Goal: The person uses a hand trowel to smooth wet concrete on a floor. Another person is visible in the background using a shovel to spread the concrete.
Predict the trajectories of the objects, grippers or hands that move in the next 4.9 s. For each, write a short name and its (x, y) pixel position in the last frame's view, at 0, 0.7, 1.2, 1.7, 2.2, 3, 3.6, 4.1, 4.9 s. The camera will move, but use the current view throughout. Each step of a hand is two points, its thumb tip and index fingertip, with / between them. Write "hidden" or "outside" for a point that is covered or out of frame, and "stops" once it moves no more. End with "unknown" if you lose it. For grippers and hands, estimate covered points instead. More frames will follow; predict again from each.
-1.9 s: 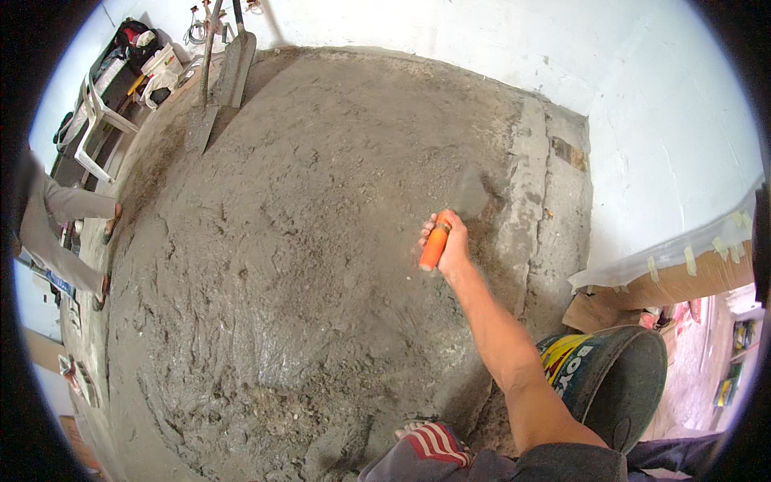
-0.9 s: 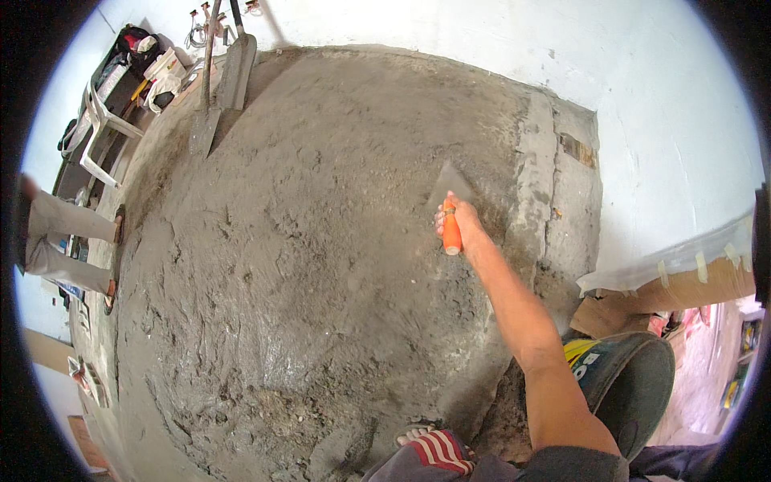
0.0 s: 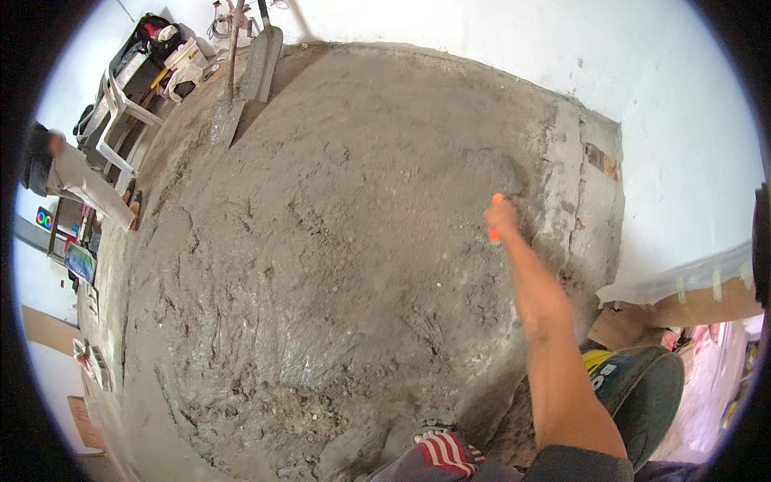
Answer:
hand trowel with orange handle: (496, 193) (405, 299) (439, 279) (514, 236) (487, 235) (472, 264) (451, 340) (457, 336) (454, 316)
right hand: (477, 217)/(483, 215) (425, 311)/(428, 304) (443, 298)/(446, 298) (495, 261)/(499, 260) (474, 262)/(477, 261) (448, 286)/(457, 284) (428, 343)/(427, 344) (435, 334)/(440, 333) (434, 310)/(434, 311)

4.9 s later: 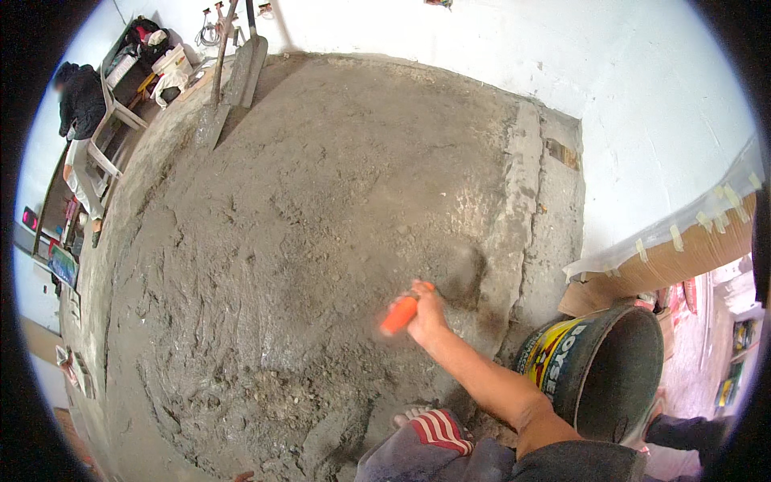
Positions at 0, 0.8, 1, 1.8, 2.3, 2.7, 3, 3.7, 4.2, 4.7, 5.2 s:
hand trowel with orange handle: (434, 286) (465, 245) (469, 237) (429, 295) (420, 278) (420, 278) (413, 285) (366, 315) (384, 326) (466, 271) (450, 290)
right hand: (414, 280)/(415, 282) (452, 250)/(453, 254) (450, 246)/(454, 249) (405, 302)/(410, 301) (407, 279)/(408, 279) (408, 276)/(411, 275) (400, 291)/(400, 291) (374, 327)/(376, 321) (380, 350)/(383, 346) (457, 287)/(463, 288) (443, 311)/(450, 308)

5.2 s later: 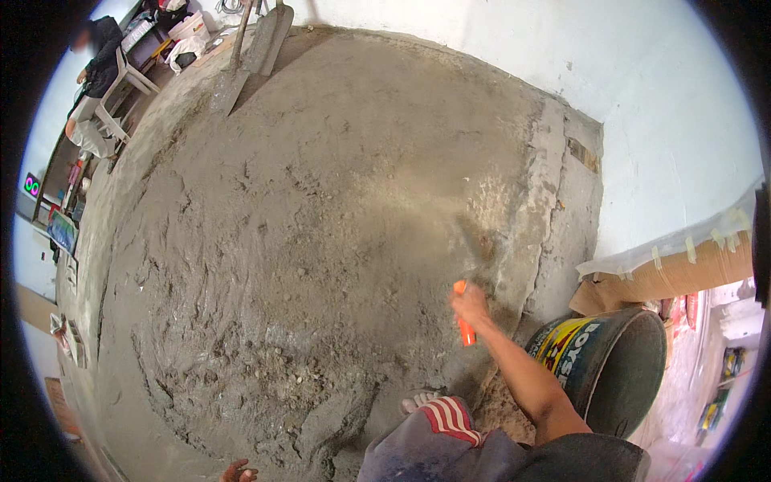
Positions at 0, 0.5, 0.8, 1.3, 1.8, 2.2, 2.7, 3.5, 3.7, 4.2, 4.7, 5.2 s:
hand trowel with orange handle: (465, 277) (468, 270) (403, 329) (450, 281) (417, 327) (535, 265) (541, 329) (479, 396) (493, 385) (497, 385) (473, 433) (403, 384)
left hand: (250, 476)/(246, 463) (251, 472)/(247, 459) (252, 468)/(246, 454) (264, 467)/(252, 448) outside/(320, 480) outside outside/(249, 465) outside/(263, 464) outside/(258, 463) outside/(267, 466) outside/(263, 465) (258, 481)/(239, 457)
right hand: (456, 298)/(462, 296) (447, 294)/(451, 297) (403, 350)/(407, 347) (449, 300)/(453, 300) (406, 346)/(410, 346) (506, 323)/(516, 318) (521, 344)/(530, 338) (478, 405)/(481, 402) (482, 408)/(486, 405) (476, 409)/(484, 410) (475, 439)/(482, 432) (405, 375)/(408, 372)

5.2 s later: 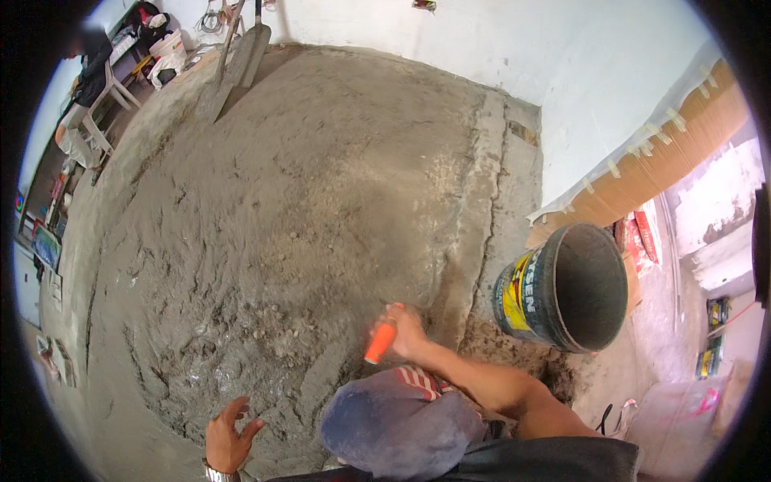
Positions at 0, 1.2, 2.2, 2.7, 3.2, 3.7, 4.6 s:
hand trowel with orange handle: (392, 316) (417, 300) (404, 278) (381, 285) (419, 242) (447, 213) (429, 239)
left hand: (264, 424)/(244, 401) (272, 424)/(256, 405) (277, 424)/(260, 405) (272, 430)/(254, 413) (278, 424)/(262, 406) (273, 425)/(259, 410) (279, 419)/(264, 403)
right hand: (392, 305)/(394, 305) (408, 289)/(405, 299) (397, 267)/(392, 273) (379, 275)/(375, 285) (403, 260)/(414, 249) (438, 225)/(444, 228) (423, 250)/(427, 256)

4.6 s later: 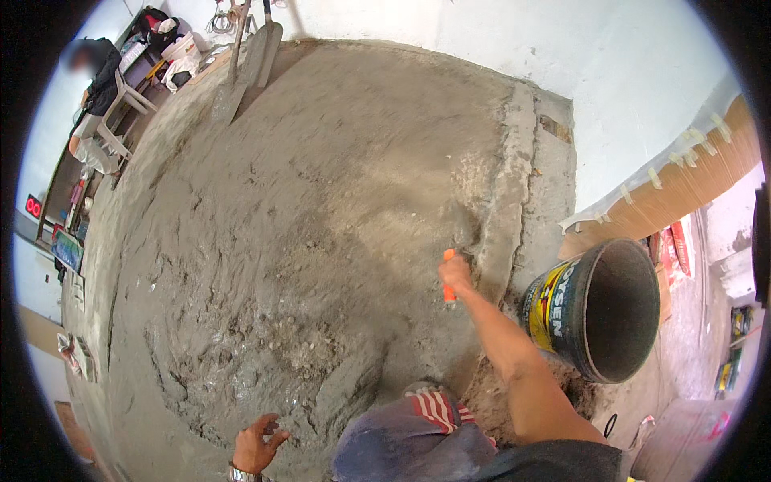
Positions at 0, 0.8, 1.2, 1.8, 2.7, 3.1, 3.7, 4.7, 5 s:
hand trowel with orange handle: (454, 247) (459, 241) (448, 247) (424, 304) (415, 292) (451, 283) (468, 276) (520, 257) (509, 269)
left hand: (289, 435)/(276, 418) (285, 440)/(271, 423) (283, 438)/(270, 420) (285, 435)/(269, 417) (282, 440)/(268, 422) (279, 446)/(264, 427) (277, 449)/(262, 430) (280, 451)/(262, 429) (275, 462)/(256, 438)
right hand: (447, 259)/(452, 265) (442, 261)/(450, 263) (434, 264)/(440, 267) (406, 312)/(408, 319) (396, 300)/(398, 302) (437, 302)/(445, 299) (463, 296)/(473, 294) (549, 272)/(549, 259) (537, 286)/(540, 275)

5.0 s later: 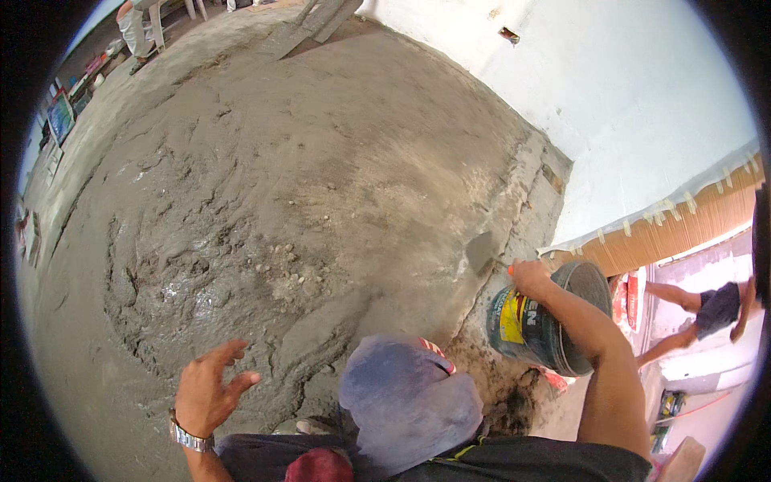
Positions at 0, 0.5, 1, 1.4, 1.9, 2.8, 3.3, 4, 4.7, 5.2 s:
hand trowel with orange handle: (496, 263) (483, 272) (487, 268) (490, 263) (476, 301) (469, 290) (467, 286) (471, 275) (306, 184) (278, 246)
left hand: (259, 380)/(240, 347) (269, 389)/(247, 355) (266, 387)/(245, 351) (263, 385)/(242, 349) (266, 381)/(246, 347) (262, 382)/(244, 348) (296, 374)/(280, 339) (304, 343)/(286, 310) (367, 193)/(348, 205) (288, 269)/(267, 257)
right hand: (517, 282)/(520, 275) (506, 282)/(508, 275) (501, 294)/(504, 286) (515, 286)/(516, 279) (503, 312)/(506, 303) (499, 307)/(499, 300) (477, 309)/(480, 306) (488, 285)/(492, 283) (378, 230)/(384, 180) (458, 195)/(456, 185)

